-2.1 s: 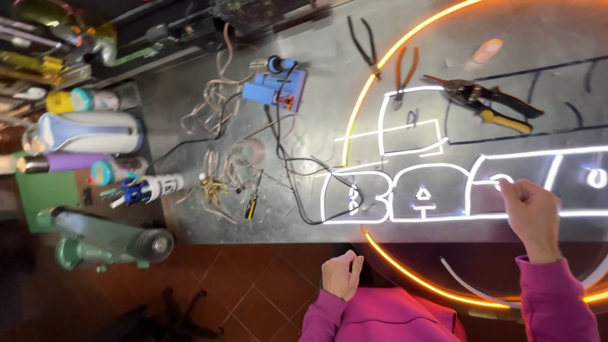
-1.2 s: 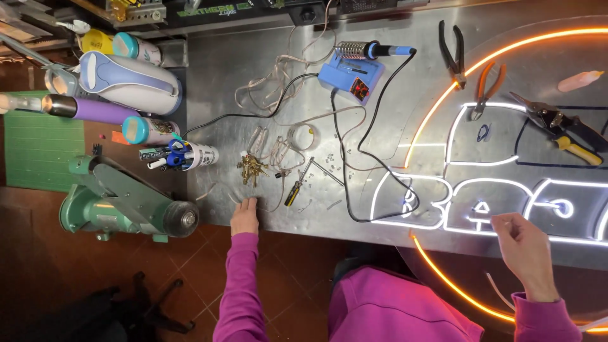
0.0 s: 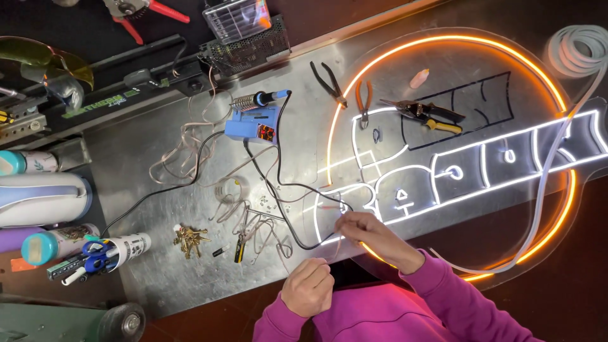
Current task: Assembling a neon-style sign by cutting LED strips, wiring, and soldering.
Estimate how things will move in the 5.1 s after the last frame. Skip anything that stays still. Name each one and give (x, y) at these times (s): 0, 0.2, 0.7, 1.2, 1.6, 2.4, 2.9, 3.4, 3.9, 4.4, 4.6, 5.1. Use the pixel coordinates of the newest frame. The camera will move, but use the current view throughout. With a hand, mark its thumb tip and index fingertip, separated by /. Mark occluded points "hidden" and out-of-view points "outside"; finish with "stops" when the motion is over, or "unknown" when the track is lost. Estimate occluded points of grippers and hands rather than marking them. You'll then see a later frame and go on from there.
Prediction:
long thin pinkish wire: (318, 255) (332, 249) (350, 226) (372, 214) (365, 231) (346, 259) (336, 257) (347, 266) (355, 263) (377, 163) (379, 146) (374, 140)
left hand: (332, 278)/(331, 282) (327, 274)/(330, 272) (347, 240)/(349, 226) (378, 216)/(370, 223) (376, 242)/(369, 240) (359, 265)/(359, 266) (346, 257)/(342, 259) (359, 274)/(354, 281) (354, 270)/(349, 279) (379, 168)/(374, 179) (380, 149)/(374, 163) (372, 149)/(367, 160)
right hand: (343, 229)/(335, 233) (363, 213)/(359, 225) (379, 202)/(365, 211) (384, 212)/(381, 208) (391, 243)/(382, 239) (384, 258)/(375, 253) (382, 250)/(370, 240) (368, 268)/(369, 266) (394, 248)/(391, 247) (408, 141)/(407, 141) (401, 128)/(404, 125) (425, 130)/(435, 97)

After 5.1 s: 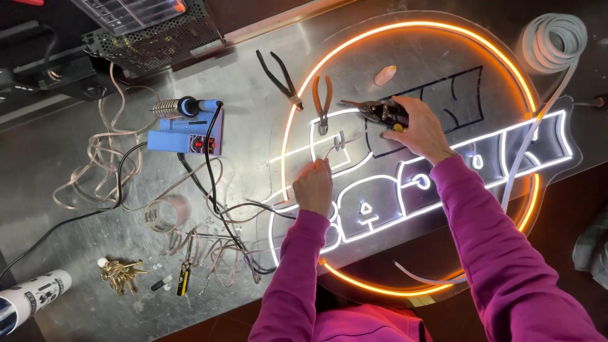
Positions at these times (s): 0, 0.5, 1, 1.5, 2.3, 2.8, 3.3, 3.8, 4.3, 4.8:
black and yellow tin snips: (386, 114) (384, 111) (400, 127) stops
long thin pinkish wire: (326, 156) (326, 156) (321, 148) (324, 143) (322, 146) (325, 155) (325, 166) (323, 159) (323, 154) (322, 150)
left hand: (326, 160)/(321, 172) (327, 158)/(323, 171) (322, 152)/(320, 160) (323, 152)/(324, 157) (316, 152)/(318, 161) (319, 157)/(321, 170) (327, 173)/(329, 172) (322, 165)/(322, 162) (321, 159)/(322, 158) (321, 156)/(322, 158)
right hand: (385, 137)/(395, 99) (389, 133)/(392, 99) (356, 145)/(352, 133) (343, 143)/(338, 132) (337, 141)/(340, 137) (337, 149)/(336, 147) (342, 152)/(340, 150) (340, 143)/(333, 143) (336, 141)/(335, 139) (336, 138)/(339, 140)

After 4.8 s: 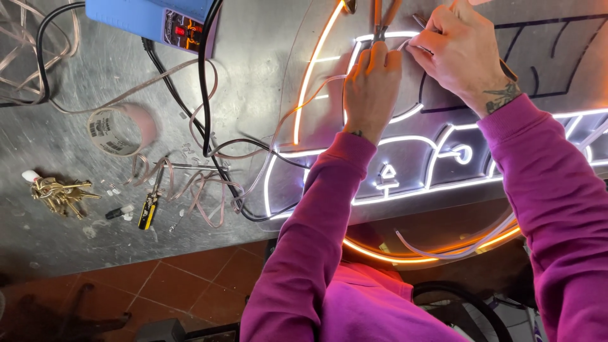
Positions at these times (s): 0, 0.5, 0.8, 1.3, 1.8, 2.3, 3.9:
long thin pinkish wire: (388, 52) (391, 51) (388, 62) (385, 60) (390, 59) (399, 76) (330, 174)
left hand: (382, 62)/(385, 65) (384, 64)/(389, 58) (379, 78)/(382, 71) (380, 89)/(383, 81) (392, 79)/(390, 73) (408, 82)/(403, 86) (330, 189)/(331, 181)
right hand: (415, 41)/(420, 47) (411, 43)/(411, 42) (416, 39)/(420, 42) (413, 36)/(418, 39) (418, 35)/(424, 39) (433, 46)/(438, 45) (521, 221)/(519, 209)

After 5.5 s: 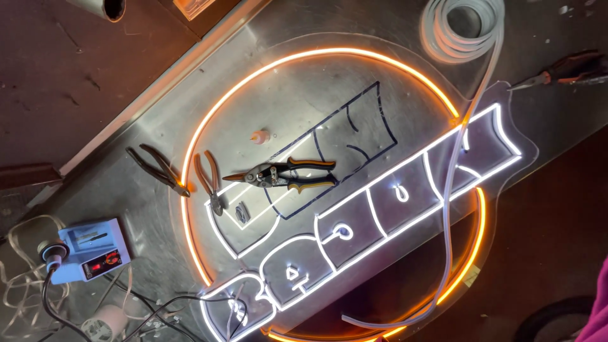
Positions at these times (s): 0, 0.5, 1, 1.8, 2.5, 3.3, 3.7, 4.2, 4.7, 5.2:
yellow-handled wire cutters: hidden (535, 109) (434, 258) outside outside outside outside outside outside outside
red and black needle-nose pliers: (564, 71) (521, 117) (463, 180) (304, 329) (295, 339) stops

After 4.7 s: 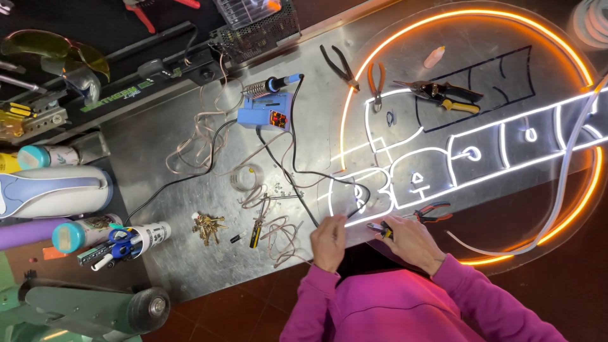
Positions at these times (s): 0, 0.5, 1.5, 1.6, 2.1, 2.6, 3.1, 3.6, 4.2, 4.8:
yellow-handled wire cutters: (384, 231) (423, 208) (432, 233) (434, 242) (447, 245) (446, 252) (506, 224) (450, 236) (425, 275) (456, 288)
long thin pinkish wire: (309, 249) (238, 175) (261, 182) stops
short piece of pinkish wire: (366, 237) (376, 237) (398, 236) (411, 240) (433, 246) (429, 252) (385, 231) (416, 249) (423, 261) (432, 274)
left hand: (343, 218)/(346, 218) (242, 181)/(248, 175) (383, 246)/(382, 248) (401, 244)/(401, 243) (433, 246)/(424, 246) (427, 254)/(415, 258) (379, 238)/(376, 246) (402, 254)/(400, 252) (411, 275)/(423, 270) (416, 281)/(417, 293)
right hand: (378, 237)/(385, 229) (419, 214)/(426, 210) (423, 238)/(412, 224) (441, 254)/(417, 237) (448, 252)/(441, 244) (444, 261)/(452, 255) (494, 230)/(489, 224) (435, 247)/(436, 250) (439, 266)/(432, 259) (453, 272)/(451, 266)

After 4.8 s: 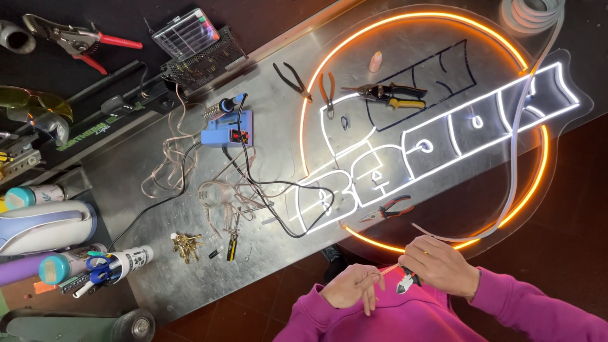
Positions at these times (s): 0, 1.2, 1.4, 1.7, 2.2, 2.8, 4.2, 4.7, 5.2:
yellow-handled wire cutters: (409, 280) (476, 205) (462, 205) (415, 223) (399, 225) (393, 219) (389, 231) (382, 255) (379, 266)
red and black needle-nose pliers: (389, 211) (395, 207) (410, 223) (374, 250) (361, 259) (341, 253) (354, 263) (356, 287) (363, 294)
short piece of pinkish wire: (389, 269) (437, 191) (432, 190) (388, 211) (357, 224) (351, 210) (363, 219) (343, 254) (349, 264)
left hand: (378, 277)/(380, 290) (386, 214)/(388, 196) (398, 235)/(402, 217) (388, 262)/(375, 248) (351, 269)/(359, 245) (343, 275)/(349, 255) (350, 291)/(361, 277) (341, 323)/(357, 309) (342, 338)/(378, 304)
right hand: (405, 265)/(403, 259) (459, 205)/(452, 205) (447, 201)/(443, 212) (406, 220)/(400, 226) (378, 230)/(376, 232) (368, 221)/(370, 219) (411, 225)/(389, 215) (384, 228)/(372, 227) (370, 237)/(374, 236)

